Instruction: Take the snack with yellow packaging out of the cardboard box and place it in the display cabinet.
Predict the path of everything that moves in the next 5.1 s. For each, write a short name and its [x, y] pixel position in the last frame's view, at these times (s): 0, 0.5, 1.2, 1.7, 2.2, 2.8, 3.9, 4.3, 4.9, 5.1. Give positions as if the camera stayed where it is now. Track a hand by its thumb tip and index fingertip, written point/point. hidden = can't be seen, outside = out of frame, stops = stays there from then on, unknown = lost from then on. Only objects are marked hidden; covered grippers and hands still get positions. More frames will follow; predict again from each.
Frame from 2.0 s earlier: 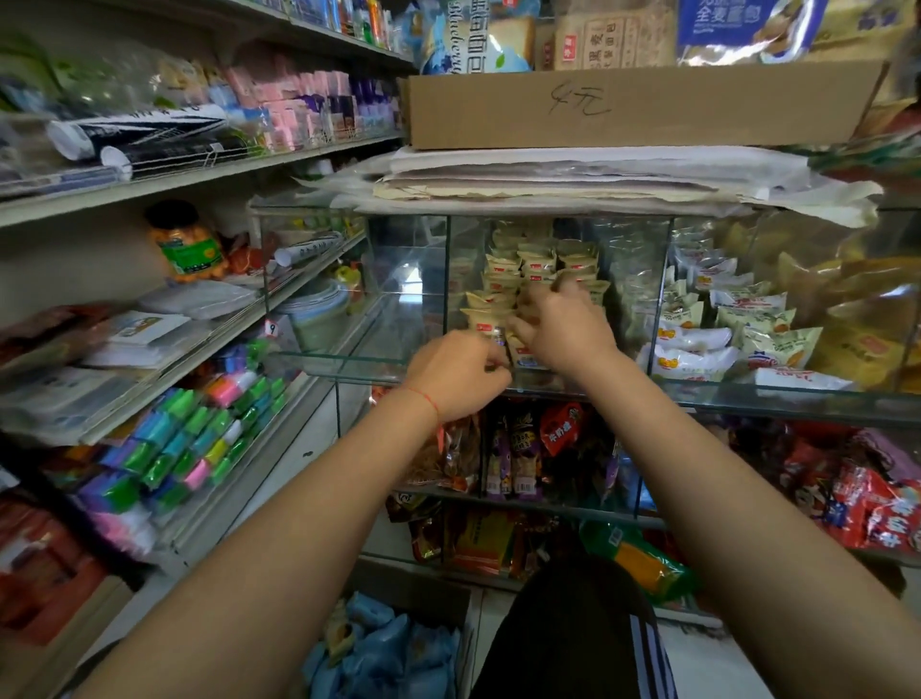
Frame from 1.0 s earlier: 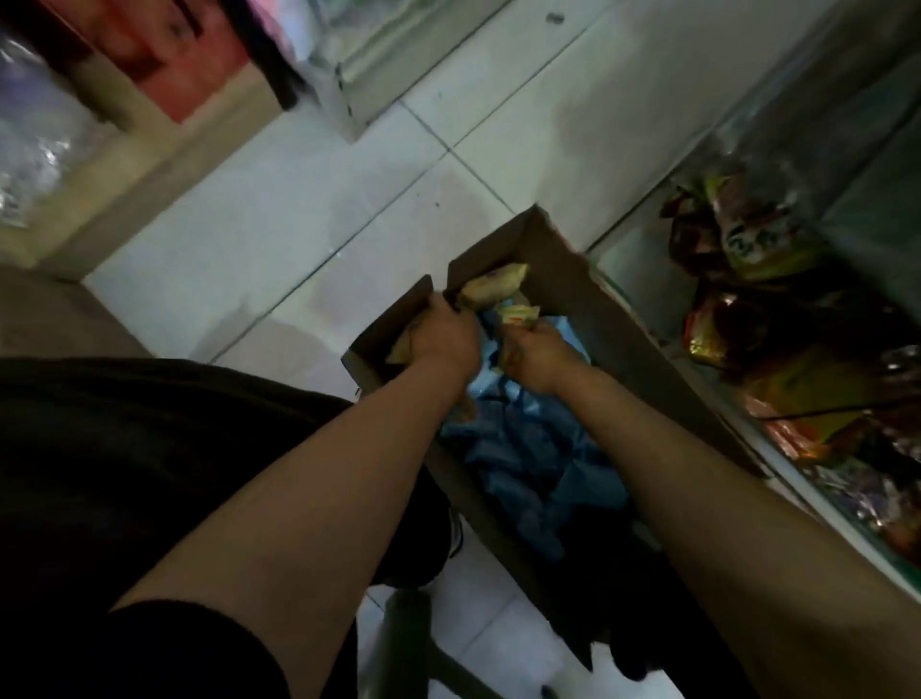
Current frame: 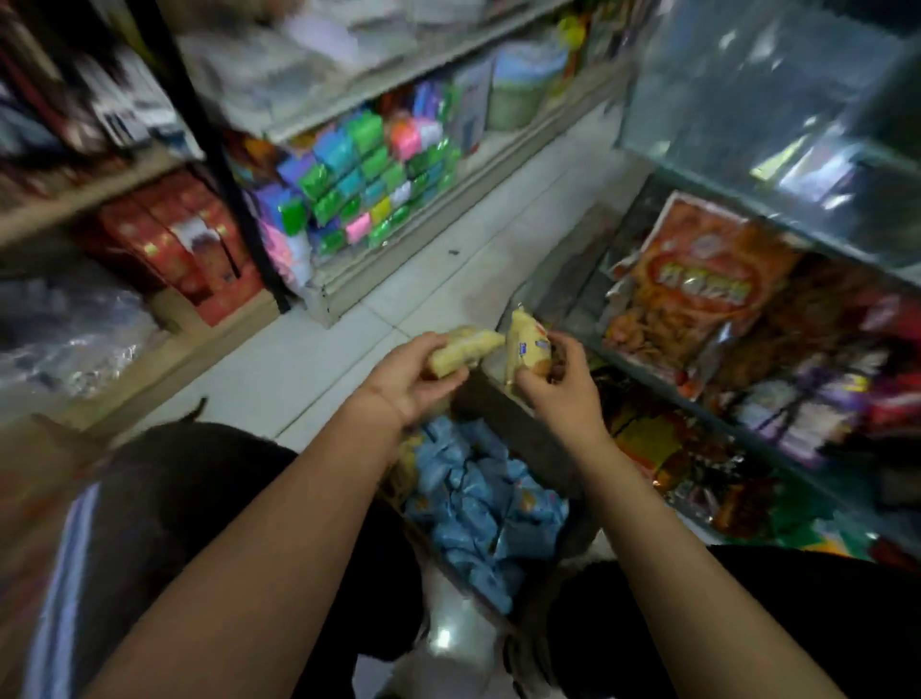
yellow snack packet: [527, 347] outside outside outside outside outside hidden hidden hidden hidden
yellow snack packet: [463, 350] [853, 202] outside outside hidden hidden hidden hidden hidden hidden
yellow snack packet: hidden hidden hidden hidden hidden hidden hidden [426, 434] [410, 422] [410, 423]
left hand: [452, 340]/[455, 345] [826, 263]/[783, 224] outside outside unknown
right hand: [516, 371]/[543, 333] [820, 263]/[868, 286] outside outside unknown

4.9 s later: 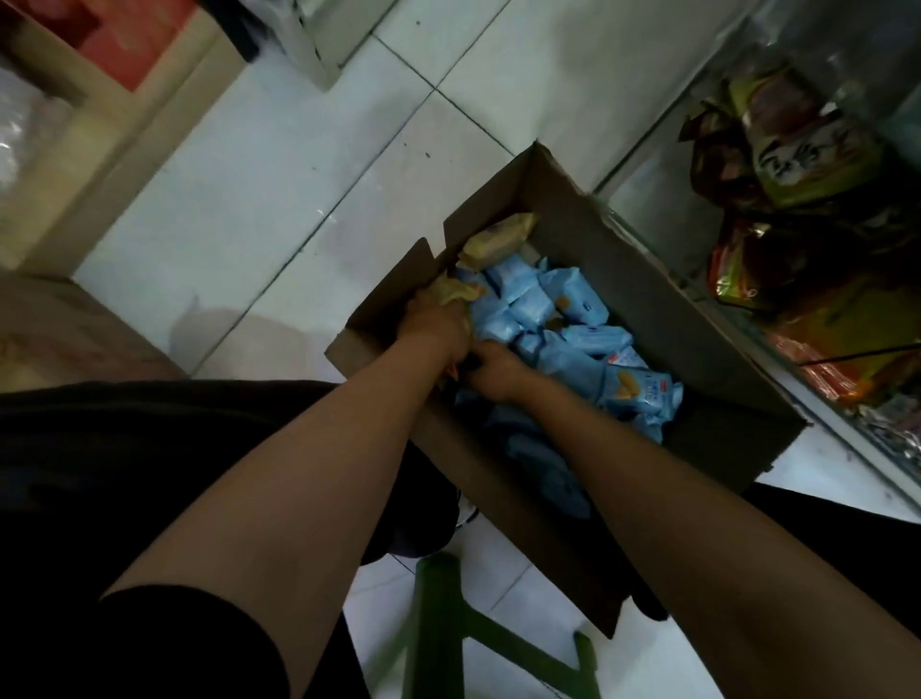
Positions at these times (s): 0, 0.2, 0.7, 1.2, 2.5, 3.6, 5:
yellow snack packet: hidden hidden [558, 314] [870, 215] hidden hidden hidden
yellow snack packet: [453, 291] [452, 292] [491, 292] [566, 183] hidden hidden hidden
left hand: [472, 350]/[460, 303] [481, 347]/[462, 304] [512, 309]/[509, 287] [804, 205]/[827, 181] unknown
right hand: [462, 373]/[456, 363] [465, 368]/[460, 369] [564, 312]/[576, 303] outside unknown

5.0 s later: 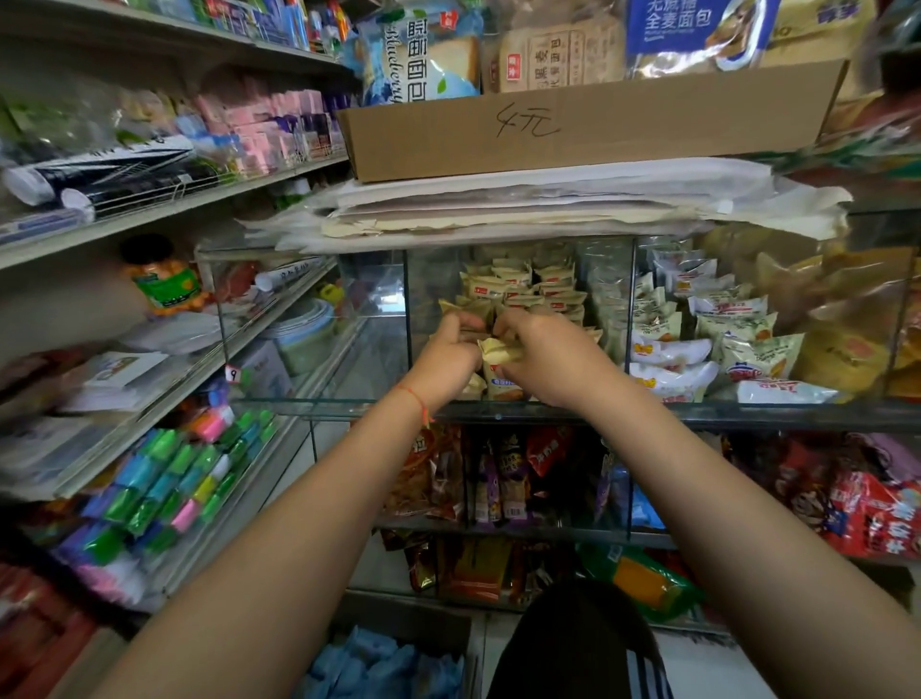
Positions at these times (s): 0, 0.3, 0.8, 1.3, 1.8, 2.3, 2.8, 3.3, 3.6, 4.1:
yellow snack packet: [501, 369] [506, 376] [510, 379] [518, 348] stops
yellow snack packet: hidden hidden hidden hidden [267, 633] [293, 632] [287, 653] [248, 578] [327, 475] [589, 328]
left hand: [477, 357]/[484, 325] [483, 360]/[496, 321] [486, 342]/[503, 316] [387, 371]/[397, 382] [246, 631]/[254, 637] [289, 657]/[294, 654] [288, 668]/[306, 664] [261, 557]/[275, 549] [361, 469]/[356, 443] [519, 395]/[527, 359]
right hand: [500, 366]/[496, 330] [501, 367]/[502, 344] [506, 383]/[505, 370] [425, 365]/[437, 378] [303, 604]/[311, 612] [312, 639]/[307, 642] [281, 631]/[295, 633] [288, 573]/[284, 565] [328, 498]/[366, 420] [564, 345]/[604, 295]

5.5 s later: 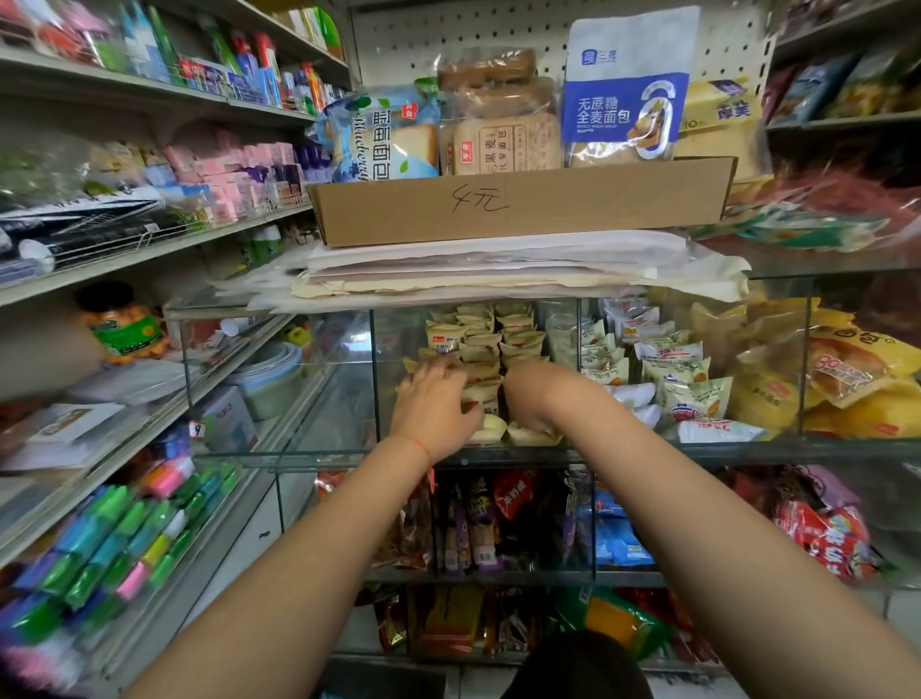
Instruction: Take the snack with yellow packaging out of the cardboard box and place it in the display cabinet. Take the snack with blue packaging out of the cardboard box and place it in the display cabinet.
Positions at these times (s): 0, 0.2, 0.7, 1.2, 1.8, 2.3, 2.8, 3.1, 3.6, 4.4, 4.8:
blue snack packet: hidden hidden hidden hidden hidden hidden hidden hidden outside [175, 606] [220, 422]
blue snack packet: hidden hidden hidden hidden hidden hidden hidden hidden outside [148, 624] [188, 440]
left hand: [483, 402]/[474, 372] [477, 403]/[457, 356] [477, 392]/[459, 358] [473, 397]/[456, 363] [470, 392]/[448, 359] [316, 481]/[304, 500] outside outside outside [158, 590]/[181, 594] [207, 448]/[211, 420]
right hand: [532, 405]/[530, 413] [510, 392]/[511, 359] [470, 338]/[472, 312] [451, 348]/[449, 340] [433, 336]/[437, 333] [348, 441]/[362, 448] outside outside outside [227, 571]/[233, 566] [228, 438]/[279, 397]

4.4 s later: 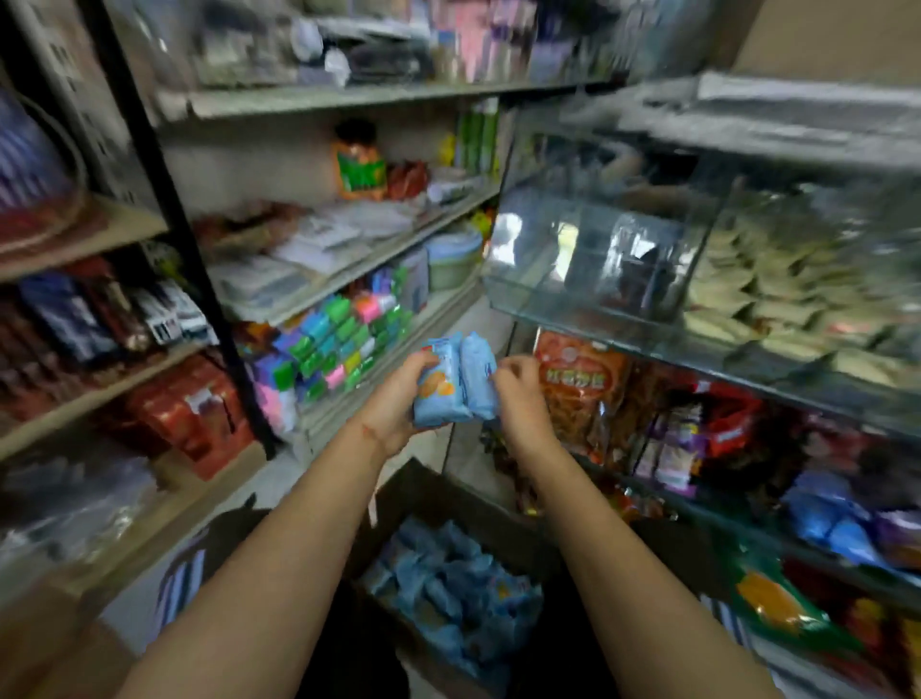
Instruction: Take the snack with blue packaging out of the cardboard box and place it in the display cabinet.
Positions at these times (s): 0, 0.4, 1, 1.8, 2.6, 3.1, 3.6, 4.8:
blue snack packet: [479, 376] [629, 206] [615, 202] [585, 187] [591, 162] [591, 162] [591, 162] hidden
blue snack packet: [439, 383] [540, 228] [577, 216] [546, 236] [579, 195] [586, 182] [586, 182] hidden
blue snack packet: hidden [468, 217] [557, 295] [568, 306] [573, 291] [592, 247] [571, 228] [574, 224]
left hand: [438, 361]/[456, 373] [549, 244]/[548, 220] [583, 243]/[565, 227] [556, 260]/[565, 244] [562, 249]/[559, 206] [588, 244]/[566, 265] [581, 252]/[554, 270] [504, 242]/[496, 269]
right hand: [493, 371]/[498, 370] [583, 238]/[642, 213] [614, 215]/[662, 200] [575, 222]/[569, 218] [572, 214]/[569, 220] [580, 222]/[587, 229] [553, 225]/[571, 224] [571, 211]/[580, 198]

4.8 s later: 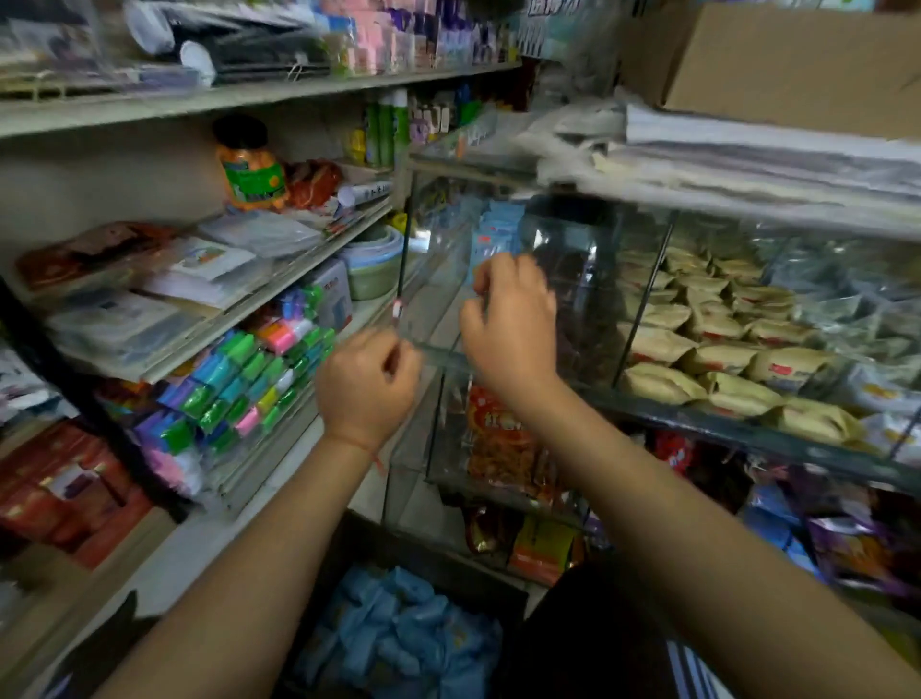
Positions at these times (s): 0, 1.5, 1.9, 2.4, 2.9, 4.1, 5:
blue snack packet: hidden hidden outside [426, 559] [463, 370] [515, 297] [543, 233]
blue snack packet: hidden [399, 666] [392, 683] [366, 568] [382, 408] [493, 359] [492, 361]
left hand: [404, 343]/[398, 372] [404, 623]/[394, 650] [402, 640]/[390, 653] [367, 536]/[380, 546] [374, 357]/[426, 369] [483, 328]/[481, 319] [485, 331]/[485, 320]
right hand: [476, 300]/[484, 282] [398, 642]/[404, 646] outside [431, 550]/[432, 540] [443, 422]/[459, 354] [518, 290]/[537, 268] [523, 263]/[532, 248]

